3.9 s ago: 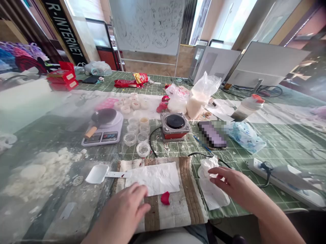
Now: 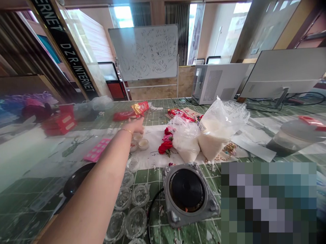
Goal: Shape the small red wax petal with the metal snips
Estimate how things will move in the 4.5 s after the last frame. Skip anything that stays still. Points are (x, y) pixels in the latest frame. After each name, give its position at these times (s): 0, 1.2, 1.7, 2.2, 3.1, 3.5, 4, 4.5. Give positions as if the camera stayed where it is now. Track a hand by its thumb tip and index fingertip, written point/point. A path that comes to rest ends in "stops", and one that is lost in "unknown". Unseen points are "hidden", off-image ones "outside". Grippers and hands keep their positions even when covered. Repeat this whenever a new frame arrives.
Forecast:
small empty glass jar: (137, 242) (137, 242) (137, 242) (137, 242) (137, 242) (137, 242) (139, 214) (142, 187)
left hand: (145, 128)/(145, 124) (141, 136)/(140, 133) (141, 134)/(141, 127) outside/(169, 223) outside/(118, 234) outside/(112, 242) outside/(143, 226) (145, 210)/(136, 168)

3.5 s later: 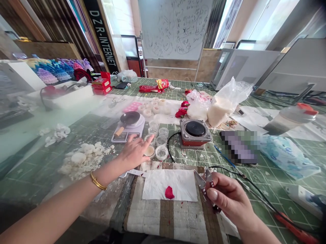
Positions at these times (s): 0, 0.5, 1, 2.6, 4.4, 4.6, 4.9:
small red wax petal: (169, 193) (169, 193) (169, 193) (169, 193) (167, 183) (168, 175) (176, 173)
metal snips: (206, 185) (202, 179) (197, 184) (194, 187) hidden (297, 199) (203, 162)
small glass jar of cream wax: hidden hidden hidden (166, 138) (161, 151) stops
small empty glass jar: (162, 152) (165, 138) (167, 123) hidden (166, 125) stops
left hand: (148, 156)/(155, 136) (170, 157)/(169, 136) (172, 127)/(168, 109) (168, 141)/(179, 116) (168, 184)/(168, 177) (169, 178)/(170, 170) (177, 177)/(175, 166)
right hand: (208, 189)/(211, 193) (204, 181)/(206, 185) (201, 184)/(206, 187) (199, 189)/(202, 193) unknown

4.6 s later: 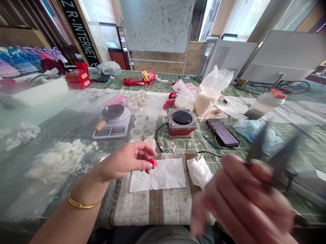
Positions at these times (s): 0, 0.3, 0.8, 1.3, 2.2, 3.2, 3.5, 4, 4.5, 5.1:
small red wax petal: (153, 163) (160, 159) (161, 157) (164, 156) (167, 156) (167, 153) (166, 155) (164, 156) stops
metal snips: (267, 163) (187, 145) (175, 154) (178, 152) (180, 151) (182, 152) (182, 157) (181, 159) (179, 165) (181, 164)
left hand: (154, 166)/(154, 158) (160, 163)/(160, 152) (163, 159)/(159, 155) (164, 158)/(163, 157) (166, 157)/(163, 159) (163, 154)/(167, 154) (165, 156)/(165, 159) (164, 158)/(165, 157) (162, 160)/(163, 161) (162, 160)/(163, 160)
right hand: (244, 164)/(201, 185) (172, 153)/(170, 149) (163, 158)/(166, 162) (165, 156)/(167, 155) (167, 155)/(171, 159) (168, 153)/(169, 158) (169, 155)/(169, 153) (169, 158)/(169, 161) (172, 165)/(167, 161) (169, 163)/(167, 157)

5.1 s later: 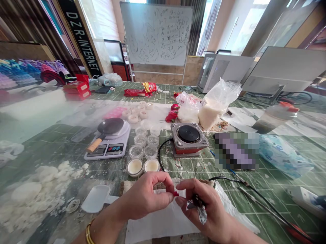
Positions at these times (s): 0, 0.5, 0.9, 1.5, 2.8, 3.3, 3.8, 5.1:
small red wax petal: (176, 194) (176, 193) (176, 193) (168, 192) (167, 196) (165, 198) (168, 199) (168, 201)
metal snips: (198, 205) (197, 205) (195, 203) (187, 193) (177, 200) (176, 201) (177, 203) (178, 205)
left hand: (172, 197)/(173, 197) (175, 197)/(175, 194) (175, 197)/(175, 193) (169, 198)/(166, 190) (168, 201)/(166, 196) (165, 206)/(164, 198) (168, 203)/(167, 198) (168, 206)/(167, 200)
right hand: (181, 202)/(177, 193) (184, 200)/(180, 198) (182, 201)/(181, 199) (189, 202)/(183, 200) (174, 212)/(185, 214) (173, 214)/(185, 217) (176, 214)/(187, 216) (175, 216)/(187, 218)

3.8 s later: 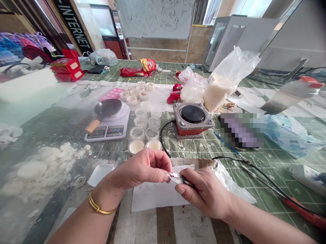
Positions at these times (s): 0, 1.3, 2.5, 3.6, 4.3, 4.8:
small red wax petal: (171, 176) (171, 177) (170, 179) (170, 183) stops
left hand: (171, 179)/(169, 174) (171, 182)/(170, 177) (168, 182)/(168, 178) (169, 184)/(169, 180) (169, 187)/(169, 180) (168, 187)/(167, 181)

